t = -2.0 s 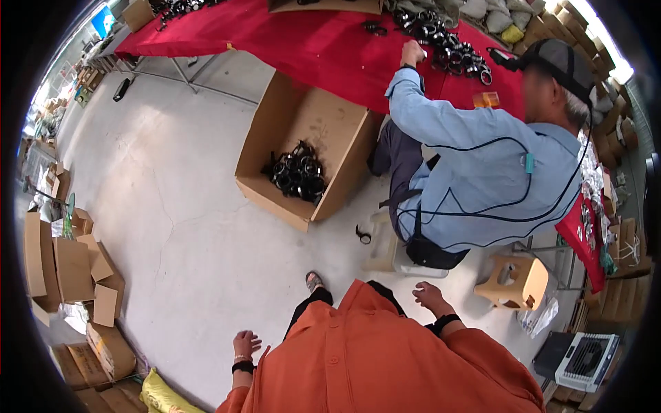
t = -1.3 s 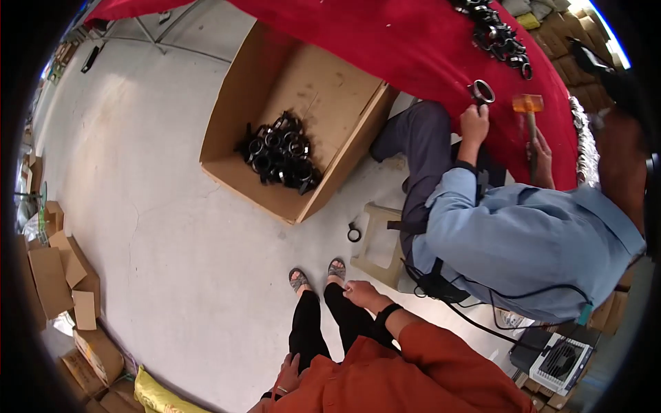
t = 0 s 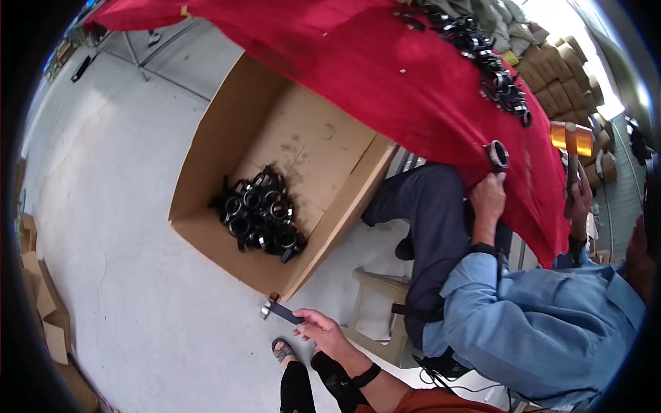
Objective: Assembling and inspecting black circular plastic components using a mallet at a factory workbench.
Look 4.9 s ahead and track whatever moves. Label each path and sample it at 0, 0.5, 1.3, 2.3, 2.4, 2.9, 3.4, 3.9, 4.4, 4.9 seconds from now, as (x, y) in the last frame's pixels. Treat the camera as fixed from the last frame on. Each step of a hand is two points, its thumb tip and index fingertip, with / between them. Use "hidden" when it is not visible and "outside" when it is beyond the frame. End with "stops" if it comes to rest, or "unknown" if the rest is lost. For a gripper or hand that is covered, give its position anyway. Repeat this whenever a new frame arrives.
left hand: outside/(294, 410) (270, 395)/(265, 386) (221, 335)/(217, 321) (187, 327)/(189, 328) (189, 316)/(191, 318) (198, 293)/(193, 289) (191, 322)/(189, 318) (193, 338)/(190, 336) (194, 343)/(193, 340) (194, 350)/(193, 345)
right hand: (300, 327)/(294, 317) (373, 404)/(371, 398) (391, 377)/(388, 379) (380, 384)/(376, 384) (371, 397)/(373, 393) (353, 398)/(356, 394) (375, 400)/(372, 401) (380, 384)/(380, 384) (386, 391)/(383, 391) (385, 390)/(380, 393)

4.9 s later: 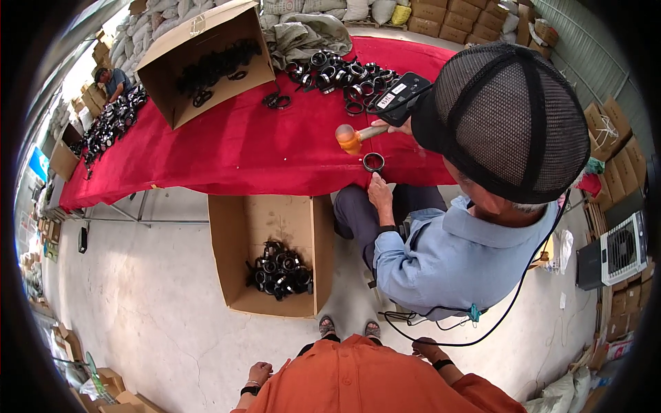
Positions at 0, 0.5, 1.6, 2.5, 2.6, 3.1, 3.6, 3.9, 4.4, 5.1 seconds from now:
left hand: (270, 365)/(270, 365) (267, 365)/(267, 364) (269, 362)/(269, 363) (265, 362)/(266, 364) (264, 364)/(265, 364) (258, 360)/(259, 360) (263, 361)/(262, 361) (265, 360)/(265, 359) (296, 352)/(295, 350) (311, 315)/(304, 315)
right hand: (412, 344)/(411, 347) (411, 346)/(411, 347) (408, 355)/(409, 353) (405, 353)/(404, 355) (405, 349)/(402, 352) (396, 355)/(394, 354) (401, 359)/(399, 356) (402, 353)/(401, 354) (420, 334)/(418, 335) (405, 300)/(401, 299)

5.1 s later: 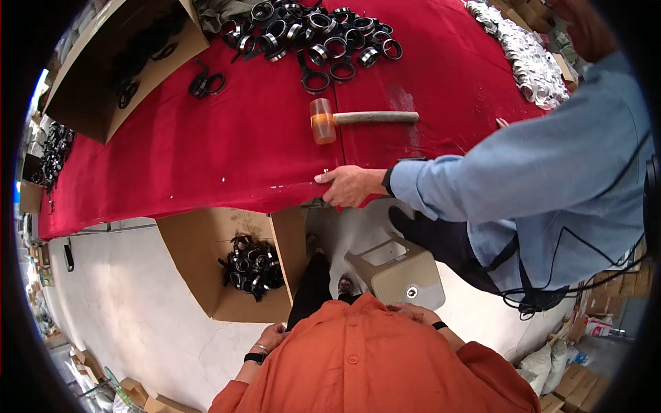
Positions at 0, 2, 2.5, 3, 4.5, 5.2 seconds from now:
pile of black and silver rings: (312, 38) (312, 38) (312, 38) (312, 38) (290, 46) (288, 64)
left hand: (291, 334)/(285, 332) (294, 282)/(294, 267) (292, 268)/(287, 252) (308, 246)/(304, 232) (258, 177)/(237, 157) (265, 185)/(246, 164)

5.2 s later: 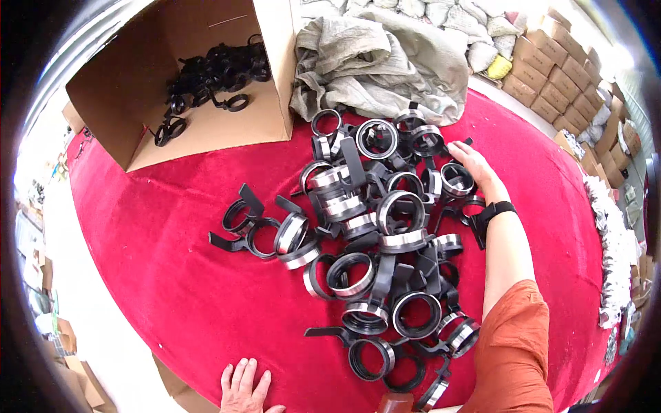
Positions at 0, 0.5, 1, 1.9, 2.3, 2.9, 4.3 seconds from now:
orange-headed mallet with wooden handle: (405, 407) (405, 407) (405, 407) (405, 407) (405, 407) (426, 410) (423, 383)
pile of black and silver rings: (382, 232) (335, 260) (328, 251) (318, 268) (323, 280) (339, 240) (339, 240)
left hand: (282, 406)/(267, 372) (277, 409)/(262, 375) (284, 412)/(271, 380) (283, 405)/(269, 375) (285, 402)/(271, 373) (279, 388)/(260, 371) (311, 366)/(283, 329)
right hand: (454, 144)/(453, 142) (396, 207)/(395, 202) (342, 165)/(340, 164) (356, 132)/(359, 133) (368, 193)/(364, 187) outside (449, 406)/(468, 394)

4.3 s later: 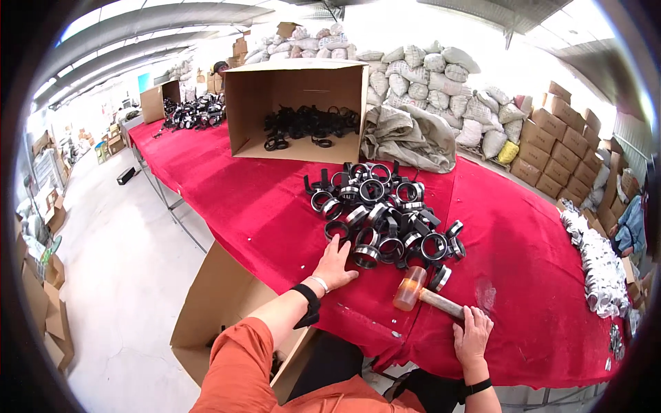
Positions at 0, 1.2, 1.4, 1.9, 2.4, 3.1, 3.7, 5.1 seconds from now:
orange-headed mallet with wooden handle: (432, 299) (419, 295) (442, 311) (488, 327) (477, 314) (474, 309) (478, 314) (424, 311)
black plastic ring with handle and metal band: (365, 255) (375, 241) (386, 244) (435, 282) (403, 324) (404, 332) (387, 318) (391, 321)
left hand: (356, 274)/(347, 239) (374, 254)/(372, 234) (391, 257)/(390, 242) (429, 277)/(430, 278) (414, 306)/(417, 306) (387, 353)/(382, 338) (377, 341)/(372, 346) (377, 343)/(372, 353)
right hand: (456, 327)/(467, 308) (431, 315)/(444, 313) (453, 338)/(455, 335) (476, 348)/(475, 343) (470, 326)/(481, 313) (438, 342)/(446, 330) (480, 335)/(471, 331) (434, 354)/(442, 326)

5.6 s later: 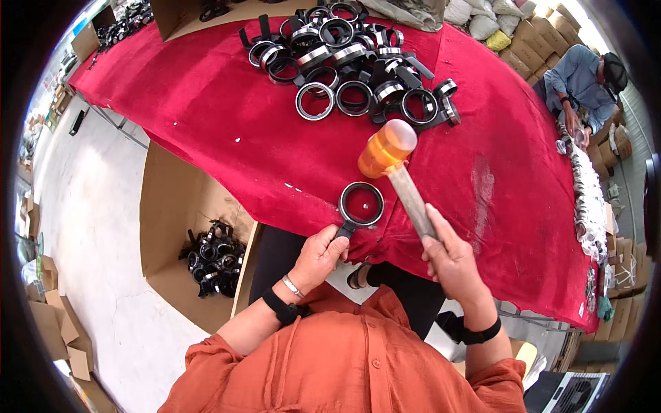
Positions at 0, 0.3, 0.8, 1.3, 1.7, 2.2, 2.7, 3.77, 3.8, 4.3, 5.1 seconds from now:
orange-headed mallet with wooden handle: (406, 189) (416, 216) (435, 243) (383, 239) (377, 198) (413, 187) (421, 249) (425, 235) (426, 235) (423, 230) (465, 198)
black plastic ring with handle and metal band: (315, 101) (315, 101) (315, 101) (315, 101) (315, 101) (315, 101) (315, 101) (304, 152) (307, 155) (335, 154) (374, 88)
left hand: (345, 236)/(340, 248) (346, 238)/(341, 249) (338, 233)/(333, 246) (344, 234)/(340, 247) (348, 238)/(339, 248) (342, 238)/(337, 248) (342, 237)/(337, 247) (295, 132)/(289, 126) (293, 137)/(287, 132) (303, 156)/(316, 128) (353, 121)/(356, 123)
right hand: (426, 243)/(428, 210) (427, 274)/(434, 239) (439, 303)/(450, 268) (411, 291)/(417, 254) (408, 256)/(409, 221) (435, 245)/(436, 213) (428, 302)/(438, 269) (429, 280)/(432, 257) (429, 279)/(432, 256) (427, 279)/(430, 257) (461, 242)/(475, 215)

